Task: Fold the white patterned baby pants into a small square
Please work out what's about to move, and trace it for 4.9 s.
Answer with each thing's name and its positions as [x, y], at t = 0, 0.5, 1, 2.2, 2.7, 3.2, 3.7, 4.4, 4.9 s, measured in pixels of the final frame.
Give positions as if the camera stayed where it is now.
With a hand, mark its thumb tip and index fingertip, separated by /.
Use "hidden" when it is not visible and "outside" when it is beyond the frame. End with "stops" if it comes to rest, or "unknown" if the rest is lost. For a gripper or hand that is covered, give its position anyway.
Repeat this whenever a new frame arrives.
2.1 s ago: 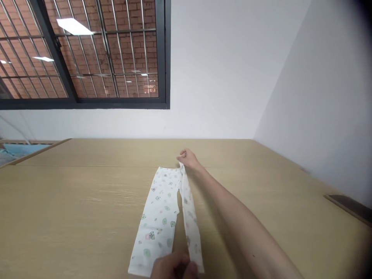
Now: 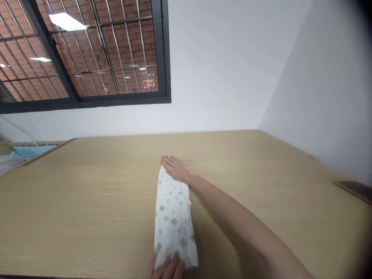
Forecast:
white patterned baby pants: [173, 213] [176, 218] [190, 248] [179, 208] [181, 214] [186, 211] [183, 199] [180, 192] [178, 191]
right hand: [165, 172]/[161, 162] outside/[192, 274] outside [169, 230]/[158, 214] [178, 196]/[171, 184] [187, 205]/[182, 201] [196, 210]/[187, 200] [189, 179]/[188, 174] [180, 196]/[177, 181]

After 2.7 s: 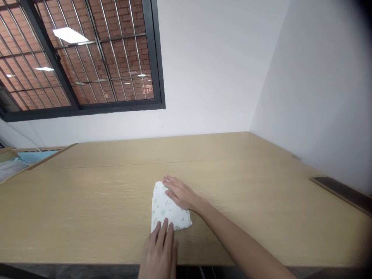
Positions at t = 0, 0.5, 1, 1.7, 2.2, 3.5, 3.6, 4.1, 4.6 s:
white patterned baby pants: [169, 208] [172, 204] [170, 194] [170, 189] [168, 189] [176, 191] [176, 193] [172, 187] [171, 192]
left hand: [169, 241]/[173, 224] [159, 224]/[162, 219] [159, 189]/[157, 196] [160, 180]/[161, 180] [170, 197]/[164, 181] [167, 193]/[163, 184] [168, 196]/[167, 189] [177, 213]/[180, 212] [177, 216]/[183, 207]
right hand: [166, 192]/[161, 183] [172, 199]/[169, 196] [180, 203]/[174, 195] [178, 177]/[177, 173] [168, 192]/[167, 179] [181, 176]/[186, 166] [181, 174]/[187, 166] [168, 194]/[159, 188] [172, 187]/[168, 178]

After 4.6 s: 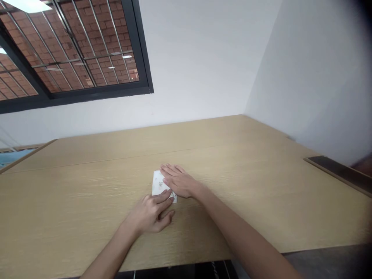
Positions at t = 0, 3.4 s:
white patterned baby pants: [163, 187] [135, 254]
right hand: [163, 181]/[159, 170] [187, 191]/[168, 188]

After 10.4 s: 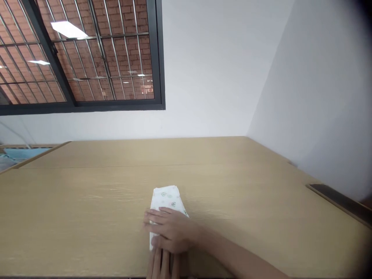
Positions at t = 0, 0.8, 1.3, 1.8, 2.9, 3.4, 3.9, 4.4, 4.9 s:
white patterned baby pants: [167, 209] [170, 219] [169, 204] [167, 197] [165, 196] [168, 196] [167, 194] [169, 186] [175, 196]
left hand: [186, 268]/[178, 245] [160, 246]/[163, 240] [159, 201]/[158, 209] [155, 188]/[156, 191] [170, 206]/[158, 185] [170, 207]/[167, 188] [168, 206]/[165, 187] [158, 192]/[161, 187] [165, 203]/[168, 196]
right hand: [153, 243]/[141, 227] [167, 194]/[164, 196] [180, 222]/[173, 208] [174, 190]/[175, 186] [167, 203]/[166, 184] [169, 206]/[167, 186] [170, 205]/[168, 186] [176, 186]/[174, 177] [181, 177]/[184, 175]

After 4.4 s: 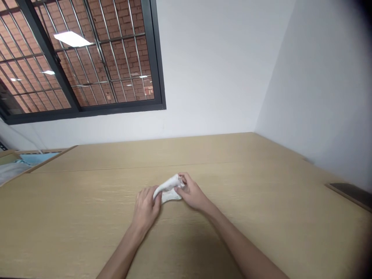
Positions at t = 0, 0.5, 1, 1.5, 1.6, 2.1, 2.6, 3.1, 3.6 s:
white patterned baby pants: [169, 188] [176, 198] [177, 198] [175, 193] [175, 192] [174, 198] stops
left hand: [159, 194]/[161, 189] [166, 206]/[169, 198] [171, 209]/[171, 213] [180, 233]/[184, 227] [180, 233]/[183, 228] [179, 231]/[186, 222] [162, 197]/[161, 204] [167, 199]/[163, 207] [170, 200]/[166, 207]
right hand: [177, 188]/[175, 178] [183, 179]/[187, 176] [181, 181]/[184, 178] [162, 209]/[156, 216] [163, 209]/[156, 214] [175, 192]/[170, 180] [181, 181]/[178, 175] [181, 184]/[179, 181] [180, 189]/[179, 184]

